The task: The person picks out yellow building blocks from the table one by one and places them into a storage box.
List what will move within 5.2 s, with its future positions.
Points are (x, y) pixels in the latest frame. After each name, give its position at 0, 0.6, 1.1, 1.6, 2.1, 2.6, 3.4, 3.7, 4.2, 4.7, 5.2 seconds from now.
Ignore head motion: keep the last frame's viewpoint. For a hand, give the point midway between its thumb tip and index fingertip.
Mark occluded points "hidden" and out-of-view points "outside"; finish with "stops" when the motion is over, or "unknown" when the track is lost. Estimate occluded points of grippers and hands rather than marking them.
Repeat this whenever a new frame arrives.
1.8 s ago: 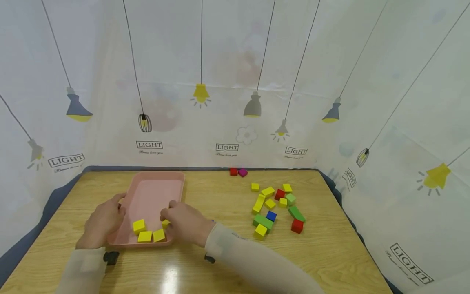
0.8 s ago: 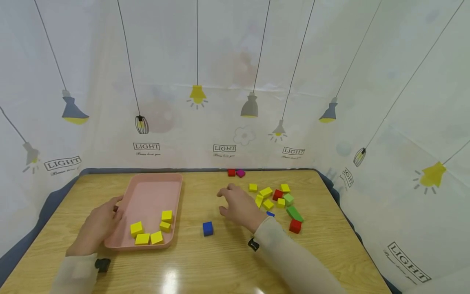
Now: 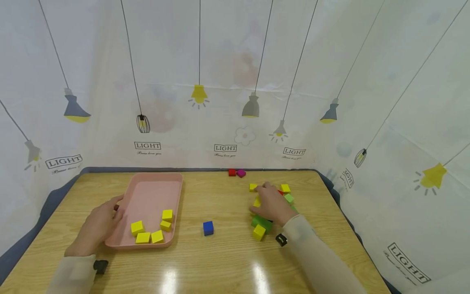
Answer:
yellow arch block: (257, 203) (257, 202) (256, 202) (254, 202) (253, 201) (244, 198) (201, 198) (183, 201) (158, 210) (151, 219) (153, 218)
right hand: (252, 198) (253, 199) (252, 200) (251, 202) (250, 201) (240, 196) (200, 196) (182, 199) (160, 207) (153, 218) (158, 210)

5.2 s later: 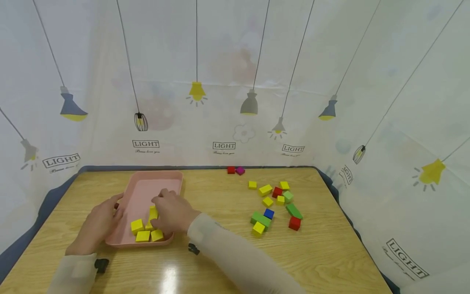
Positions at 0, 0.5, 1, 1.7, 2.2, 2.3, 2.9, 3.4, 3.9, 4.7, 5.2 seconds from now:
small yellow block: (253, 185) (253, 185) (253, 185) (249, 186) (247, 187) (247, 188) (240, 187) (231, 187) (215, 189) (182, 193) (172, 195)
right hand: (157, 208) (189, 192) (220, 182) (245, 182) (247, 187) (246, 187) (239, 186) (229, 187) (216, 189) (183, 193) (173, 196)

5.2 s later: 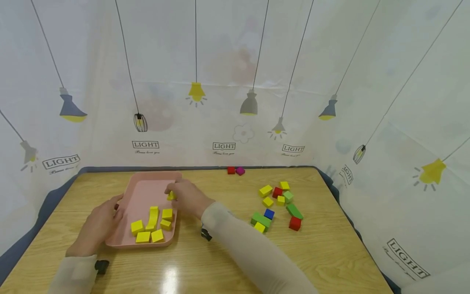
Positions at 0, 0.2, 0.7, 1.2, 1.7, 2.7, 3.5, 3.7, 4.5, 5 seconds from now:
yellow cube: (259, 228) (259, 228) (259, 228) (259, 228) (259, 228) (258, 228) (255, 231) (253, 232) (252, 232) (248, 228)
right hand: (173, 197) (171, 199) (177, 197) (193, 192) (218, 195) (256, 223) (252, 229) (251, 230) (249, 230) (245, 226)

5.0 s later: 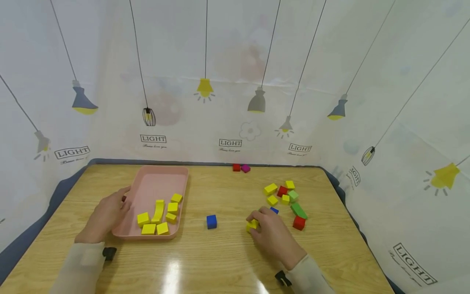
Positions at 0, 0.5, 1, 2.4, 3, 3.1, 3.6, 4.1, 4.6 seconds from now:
yellow cube: (252, 225) (232, 214) (204, 199) (147, 202) (140, 208) stops
right hand: (249, 223) (228, 213) (202, 198) (151, 199) (155, 200) (159, 199) (184, 193) (217, 185) (248, 182)

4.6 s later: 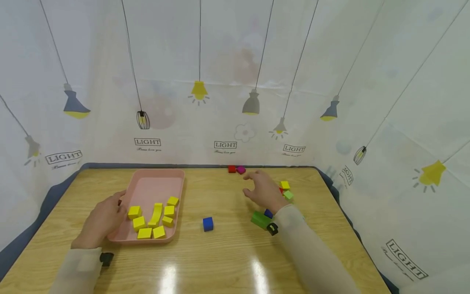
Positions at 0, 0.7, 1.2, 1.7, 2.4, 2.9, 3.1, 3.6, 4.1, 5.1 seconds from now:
yellow rectangular block: (265, 190) (265, 190) (264, 189) (263, 190) (258, 187) (248, 185) (243, 184) (227, 184) (203, 185) (150, 200)
right hand: (243, 183) (258, 186) (261, 187) (260, 188) (256, 185) (246, 184) (241, 183) (227, 183) (204, 184) (155, 199)

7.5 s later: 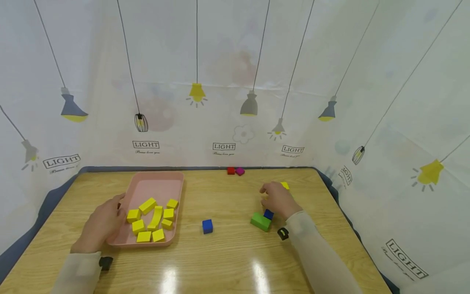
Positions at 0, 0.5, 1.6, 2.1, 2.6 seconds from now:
flat yellow block: hidden (264, 199) (259, 197) (254, 195) (246, 194)
right hand: (261, 195) (262, 198) (256, 197) (252, 195) (244, 193)

